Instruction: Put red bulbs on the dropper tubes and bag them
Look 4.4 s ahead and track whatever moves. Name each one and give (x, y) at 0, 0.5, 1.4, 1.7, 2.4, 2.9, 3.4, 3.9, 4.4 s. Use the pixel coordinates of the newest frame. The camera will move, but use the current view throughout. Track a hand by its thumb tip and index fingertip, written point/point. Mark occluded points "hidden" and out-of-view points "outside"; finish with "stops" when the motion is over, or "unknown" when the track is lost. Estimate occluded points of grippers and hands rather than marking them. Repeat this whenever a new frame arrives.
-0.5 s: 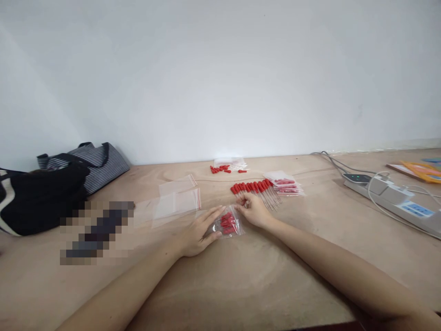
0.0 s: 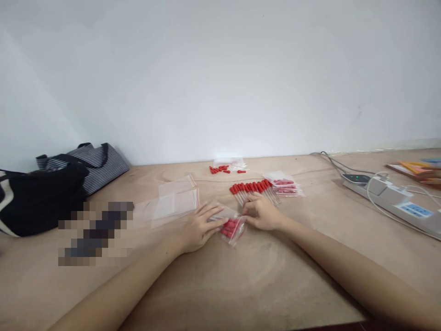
clear zip bag of red-bulb droppers: (228, 224) (221, 213) (219, 203) (218, 200) (218, 200) (215, 198) stops
left hand: (217, 226)/(228, 221) (222, 228)/(214, 224) (208, 220)/(215, 217) (208, 214)/(212, 212) (208, 211)/(209, 213) (208, 209)/(212, 209) (208, 210)/(212, 209) (207, 210)/(213, 209) (205, 207)/(210, 206)
right hand: (243, 218)/(245, 217) (230, 224)/(233, 217) (231, 213)/(232, 215) (230, 207)/(234, 211) (229, 205)/(230, 210) (216, 207)/(219, 211) (221, 206)/(219, 207) (220, 205)/(218, 207) (230, 201)/(229, 203)

